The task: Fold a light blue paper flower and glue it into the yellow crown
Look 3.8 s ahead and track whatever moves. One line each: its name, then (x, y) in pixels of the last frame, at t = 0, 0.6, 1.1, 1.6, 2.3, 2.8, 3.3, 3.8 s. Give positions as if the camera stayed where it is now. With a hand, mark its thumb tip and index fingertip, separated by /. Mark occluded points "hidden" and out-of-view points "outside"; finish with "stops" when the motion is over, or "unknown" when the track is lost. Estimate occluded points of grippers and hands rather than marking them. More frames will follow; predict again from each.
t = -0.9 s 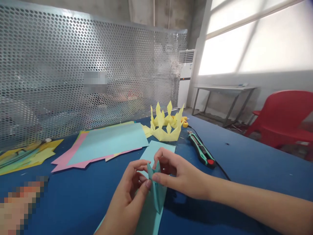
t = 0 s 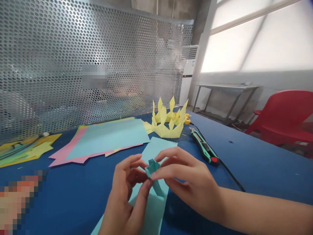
left hand: (145, 176)/(140, 159) (153, 176)/(149, 182) (153, 170)/(148, 172) (150, 172)/(143, 162) (148, 173)/(143, 160) (147, 175)/(143, 159) (151, 176)/(149, 162) (155, 173)/(158, 165)
right hand: (165, 172)/(154, 182) (163, 171)/(156, 178) (163, 171)/(152, 178) (163, 173)/(153, 175) (164, 175)/(150, 175) (164, 175)/(150, 178) (163, 179)/(152, 173) (160, 171)/(157, 175)

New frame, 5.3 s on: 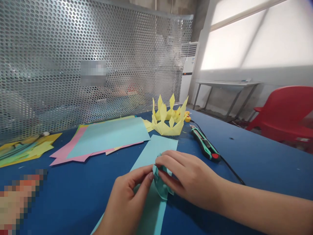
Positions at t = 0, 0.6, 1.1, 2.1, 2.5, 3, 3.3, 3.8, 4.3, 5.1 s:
folded light blue paper flower: (159, 179) (159, 177) (154, 172) (145, 174) (146, 176) (146, 178) (146, 179) (147, 176) (145, 171) (148, 172)
left hand: (156, 172)/(163, 165) (163, 177)/(165, 166) (157, 167)/(151, 154) (149, 165)/(144, 157) (157, 167)/(151, 160) (155, 172)/(154, 162) (155, 172)/(154, 164) (156, 174)/(146, 157) (153, 169)/(144, 156) (155, 174)/(150, 168)
right hand: (159, 168)/(157, 171) (161, 169)/(159, 176) (160, 172)/(151, 168) (158, 172)/(147, 164) (153, 180)/(146, 163) (152, 181)/(153, 165) (148, 184)/(159, 170) (147, 177)/(155, 162) (146, 178)/(152, 173) (152, 173)/(148, 160)

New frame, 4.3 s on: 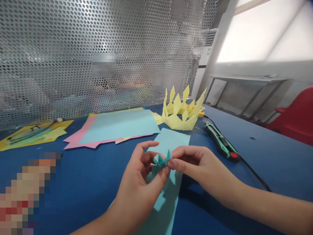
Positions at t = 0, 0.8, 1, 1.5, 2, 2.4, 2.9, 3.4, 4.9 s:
folded light blue paper flower: (162, 163) (164, 164) (166, 165) (168, 165) (168, 166) (165, 161) (164, 162) (163, 165) (159, 167)
left hand: (171, 161)/(159, 147) (171, 166)/(166, 160) (174, 170)/(172, 165) (176, 172)/(172, 164) (177, 172)/(175, 165) (170, 164)/(168, 163) (172, 160)/(163, 152) (169, 163)/(165, 152) (170, 163)/(168, 155)
right hand: (164, 170)/(169, 165) (168, 165)/(164, 151) (171, 163)/(163, 152) (175, 165)/(164, 158) (174, 166)/(168, 162) (170, 162)/(176, 164) (169, 163)/(182, 159) (167, 161)/(165, 163) (164, 163)/(165, 170)

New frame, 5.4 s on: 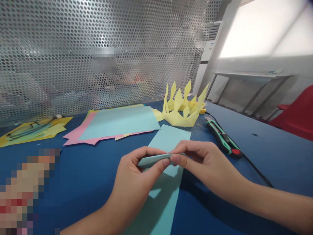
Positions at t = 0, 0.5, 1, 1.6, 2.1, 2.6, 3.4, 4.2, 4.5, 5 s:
folded light blue paper flower: (160, 159) (159, 155) (160, 157) (161, 157) (159, 162) (171, 157) (169, 170) (172, 168) (175, 165) (176, 162)
left hand: (173, 159)/(168, 158) (168, 153)/(164, 162) (164, 148)/(164, 165) (176, 160)/(168, 156) (172, 165)/(165, 154) (167, 151)/(157, 144) (166, 150)/(167, 141) (168, 154)/(167, 149) (165, 158)/(167, 156) (165, 160)/(170, 158)
right hand: (168, 157)/(168, 164) (168, 152)/(162, 153) (170, 148)/(170, 159) (169, 153)/(171, 161) (164, 160)/(172, 169) (169, 153)/(168, 152) (171, 168)/(169, 150) (172, 166)/(178, 161) (177, 168)/(181, 166) (180, 159)/(179, 151)

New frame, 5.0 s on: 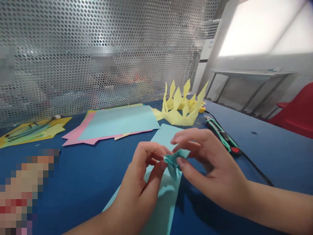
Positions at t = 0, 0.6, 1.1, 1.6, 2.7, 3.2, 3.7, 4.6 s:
folded light blue paper flower: (175, 161) (175, 153) (173, 153) (173, 154) (173, 162) (173, 166) (173, 170) (173, 173)
left hand: (164, 159)/(168, 158) (169, 158)/(175, 151) (170, 157)/(179, 150) (170, 160)/(176, 149) (172, 162)/(182, 151) (172, 160)/(183, 161) (175, 163)/(188, 162) (172, 159)/(182, 171)
right hand: (179, 158)/(177, 150) (178, 154)/(180, 164) (181, 151)/(172, 160) (178, 155)/(170, 162) (183, 162)/(174, 169) (178, 160)/(174, 166) (182, 165)/(176, 171) (178, 164)/(178, 173)

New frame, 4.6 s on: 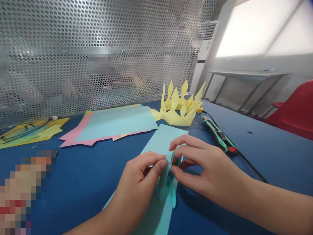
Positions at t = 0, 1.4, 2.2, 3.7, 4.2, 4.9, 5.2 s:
folded light blue paper flower: (170, 173) (178, 167) (166, 160) (161, 171) (170, 174) (164, 170) (164, 169)
left hand: (169, 159)/(179, 171) (176, 172)/(194, 155) (170, 155)/(174, 151) (165, 164)/(165, 173) (171, 169)/(170, 185) (178, 169)/(166, 177) (179, 168)/(169, 178)
right hand: (175, 164)/(175, 173) (185, 162)/(187, 173) (178, 169)/(167, 164) (179, 166)/(164, 168) (174, 182)/(179, 177) (169, 168)/(177, 166) (169, 174)/(179, 169)

